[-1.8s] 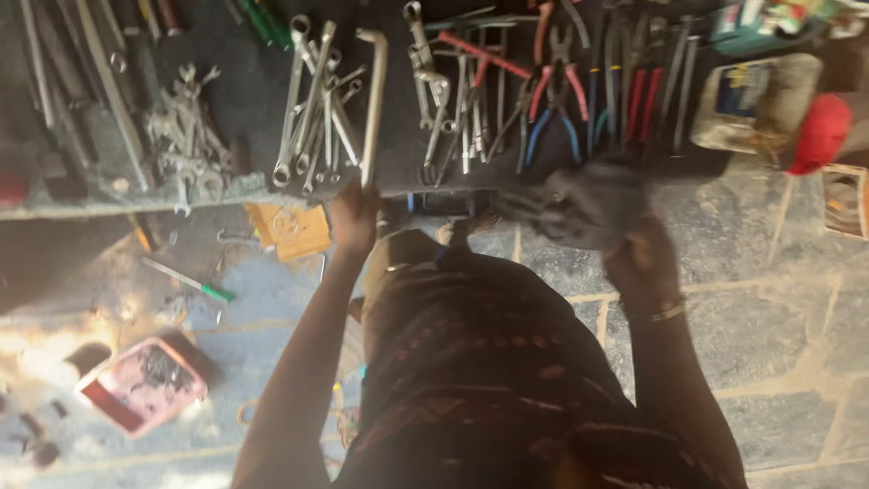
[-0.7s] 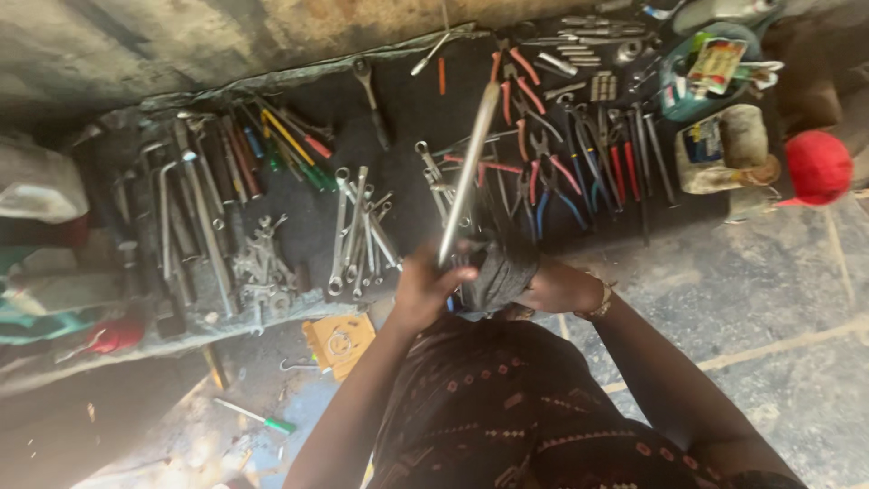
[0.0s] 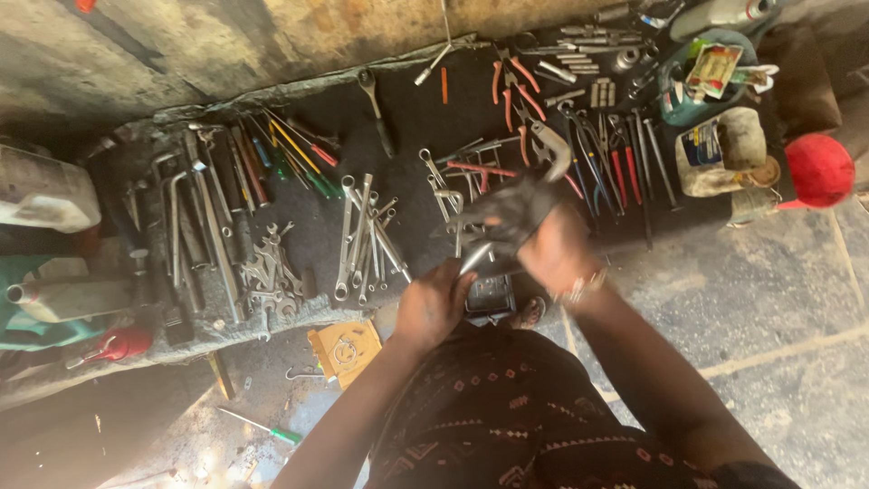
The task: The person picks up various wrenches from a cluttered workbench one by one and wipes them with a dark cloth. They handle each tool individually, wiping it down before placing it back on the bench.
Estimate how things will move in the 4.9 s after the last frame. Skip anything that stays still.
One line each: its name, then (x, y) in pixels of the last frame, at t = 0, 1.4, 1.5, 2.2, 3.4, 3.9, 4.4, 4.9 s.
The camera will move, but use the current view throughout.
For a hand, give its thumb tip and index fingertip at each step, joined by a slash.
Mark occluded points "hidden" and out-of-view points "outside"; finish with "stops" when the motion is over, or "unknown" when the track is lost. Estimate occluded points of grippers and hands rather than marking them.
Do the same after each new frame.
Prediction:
dark cloth: (513, 213) (544, 222) (546, 196) (467, 241) (589, 297) (596, 259) (493, 224) (487, 236)
long L-shaped steel wrench: (516, 217) (401, 197) (415, 203) (393, 211) (414, 196) stops
short L-shaped socket handle: (459, 221) (459, 221) (459, 221) hidden (465, 223) (456, 225) (499, 208) (545, 177)
steel socket: (443, 194) (443, 194) (443, 194) hidden (447, 201) (450, 210) (491, 150) (533, 128)
left hand: (472, 276)/(460, 276) (383, 169)/(403, 195) (419, 186)/(426, 207) (389, 206)/(396, 224) (460, 224)/(460, 225) (459, 230)/(458, 229) (481, 247)/(475, 218) (465, 247)/(435, 209)
right hand: (535, 177)/(506, 191) (530, 220)/(523, 223) (534, 210)/(533, 204) (501, 242)/(524, 260) (611, 291)/(616, 288) (621, 246)/(593, 248) (502, 208)/(490, 207) (499, 193)/(502, 204)

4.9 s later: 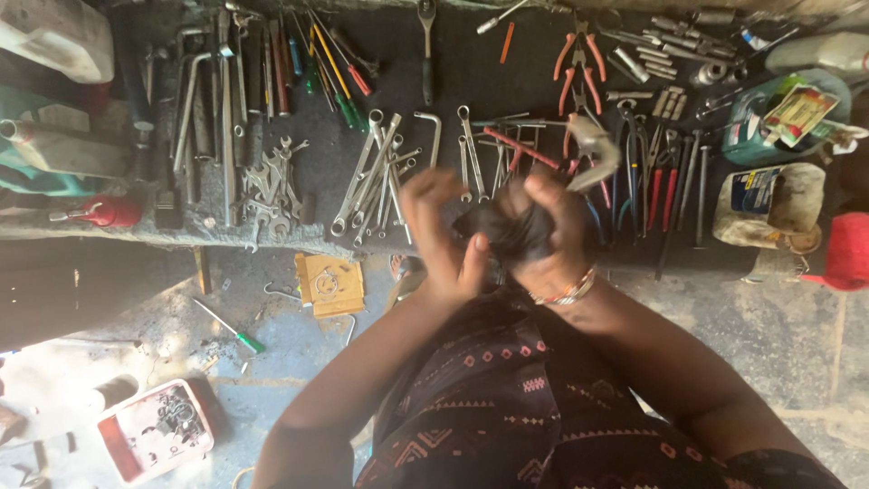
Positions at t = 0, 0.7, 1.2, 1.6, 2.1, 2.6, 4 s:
dark cloth: (505, 231) (564, 198) (502, 224) (559, 266) (672, 145) (528, 178) (550, 268)
short L-shaped socket handle: (577, 183) (566, 178) (479, 160) (438, 139) (497, 183) (507, 203) (502, 256)
steel socket: (584, 129) (668, 144) (512, 103) (452, 39) (579, 144) hidden hidden
left hand: (483, 238)/(461, 188) (497, 235)/(504, 238) (495, 170)/(509, 183) (420, 109)/(442, 127) (493, 177)/(511, 205) (506, 209)/(506, 229) (496, 261)/(483, 258)
right hand: (531, 189)/(530, 202) (541, 176)/(550, 184) (487, 213)/(506, 212) (573, 223)/(578, 242) (743, 132)/(749, 91) (586, 219)/(591, 162) (534, 287)/(515, 261)

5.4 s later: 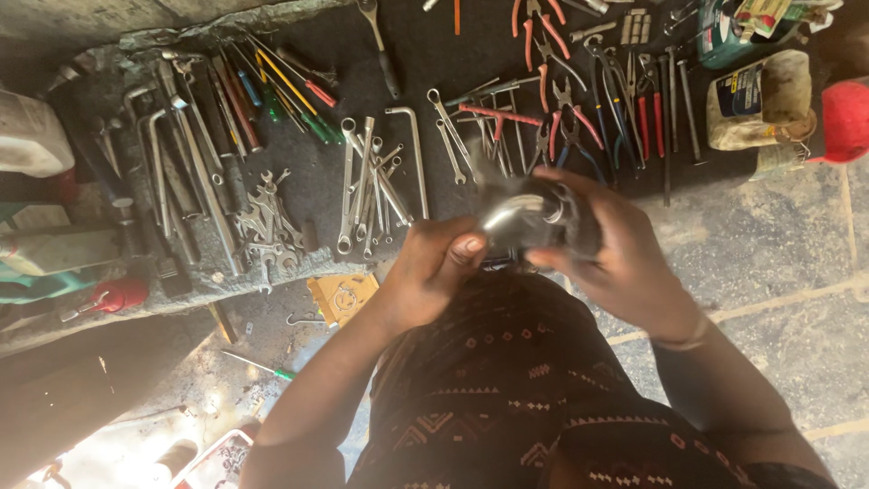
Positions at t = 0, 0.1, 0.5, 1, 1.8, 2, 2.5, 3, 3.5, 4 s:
dark cloth: (559, 217) (543, 213) (528, 301) (523, 242) (689, 197) (673, 204) (598, 212) (669, 220) (610, 218) (628, 232)
short L-shaped socket handle: (494, 220) (499, 235) (491, 250) (484, 246) (298, 181) (374, 222) (450, 172) (415, 190) stops
steel socket: (553, 206) (548, 222) (531, 282) (529, 241) (654, 202) (686, 192) (609, 198) (669, 194) (603, 218) (587, 280)
left hand: (476, 234)/(466, 262) (487, 245)/(481, 250) (501, 261)/(469, 243) (501, 253)/(468, 247) (291, 177)/(319, 206) (389, 223)/(383, 249) (456, 178)/(450, 187) (415, 173)/(416, 166) (619, 237)/(604, 201) (588, 293)/(577, 271)
right hand: (528, 260)/(540, 187) (516, 237)/(543, 219) (524, 327)/(494, 291) (492, 259)/(486, 242) (687, 185)/(692, 164) (669, 205)/(685, 154) (605, 215)/(614, 175) (671, 214)/(659, 186) (614, 226)/(605, 201) (653, 197)/(656, 193)

